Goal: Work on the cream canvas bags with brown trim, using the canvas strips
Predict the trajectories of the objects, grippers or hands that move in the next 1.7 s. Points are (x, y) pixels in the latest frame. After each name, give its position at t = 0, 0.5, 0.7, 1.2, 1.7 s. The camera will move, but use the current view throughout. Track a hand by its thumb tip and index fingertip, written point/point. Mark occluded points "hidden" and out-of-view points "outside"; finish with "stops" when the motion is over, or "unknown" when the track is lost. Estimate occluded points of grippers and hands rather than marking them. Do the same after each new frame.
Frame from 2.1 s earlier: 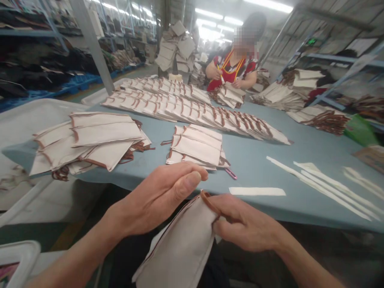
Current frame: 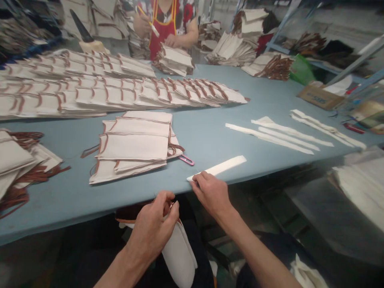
cream canvas bag with brown trim: (171, 248) (183, 222) (186, 221) (188, 222) (184, 225)
left hand: (175, 203)/(175, 203) (195, 181)/(195, 190) (197, 178)/(194, 190) (198, 178)/(195, 190) (194, 180)/(191, 190)
right hand: (193, 180)/(194, 184) (201, 175)/(199, 183) (201, 176)/(199, 183) (201, 178)/(197, 183) (199, 179)/(197, 184)

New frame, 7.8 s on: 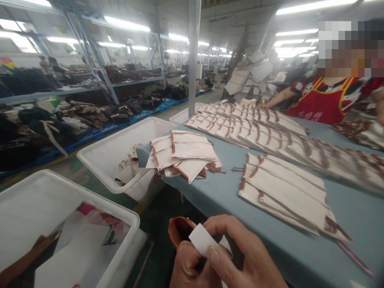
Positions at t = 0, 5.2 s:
cream canvas bag with brown trim: (195, 244) outside

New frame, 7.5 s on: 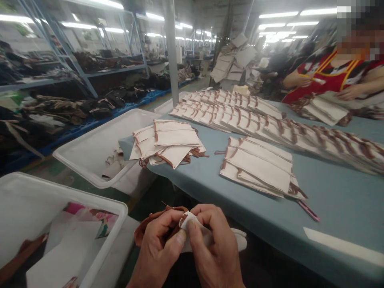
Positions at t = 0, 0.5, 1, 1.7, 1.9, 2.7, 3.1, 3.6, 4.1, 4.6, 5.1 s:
cream canvas bag with brown trim: (188, 232) (198, 226) (198, 221) (201, 222) (202, 224) (217, 246) (229, 252) (239, 253) (240, 258) (233, 261) (230, 263)
left hand: (186, 228)/(189, 225) (196, 220)/(196, 220) (195, 216)/(196, 219) (197, 217)/(200, 222) (200, 217)/(203, 225) (220, 220)/(227, 232) (225, 231)/(233, 239) (221, 232)/(239, 244) (228, 234)/(236, 239) (240, 232)/(220, 245) (242, 221)/(213, 225)
right hand: (194, 222)/(194, 234) (205, 215)/(204, 226) (202, 211)/(201, 222) (208, 214)/(211, 227) (208, 215)/(214, 227) (232, 206)/(238, 222) (239, 237)/(241, 235) (245, 252)/(261, 253) (252, 247)/(266, 260) (244, 240)/(249, 256) (249, 214)/(250, 224)

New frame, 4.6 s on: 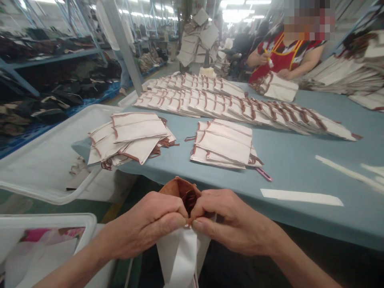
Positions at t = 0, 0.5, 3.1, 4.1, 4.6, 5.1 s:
cream canvas bag with brown trim: (183, 244) (182, 246) (28, 162) (28, 162) hidden hidden
cream canvas bag with brown trim: (138, 126) (138, 126) (138, 126) (148, 55) (170, 114) (202, 203)
left hand: (187, 216)/(170, 233) (191, 204)/(165, 215) (54, 136)/(46, 132) (137, 140)/(134, 136) (140, 141)/(150, 143) (187, 202)/(191, 205)
right hand: (192, 222)/(198, 234) (198, 195)/(201, 204) (143, 164)/(146, 161) (152, 46)/(156, 70) unknown

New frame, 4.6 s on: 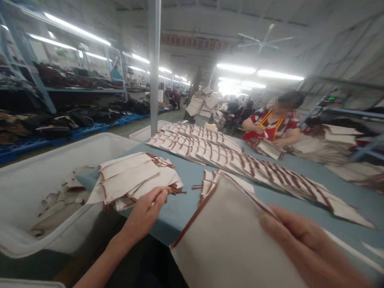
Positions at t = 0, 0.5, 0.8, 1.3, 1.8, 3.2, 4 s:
cream canvas bag with brown trim: (202, 171) outside outside outside outside outside outside
left hand: (166, 193)/(171, 193) outside outside outside outside outside outside

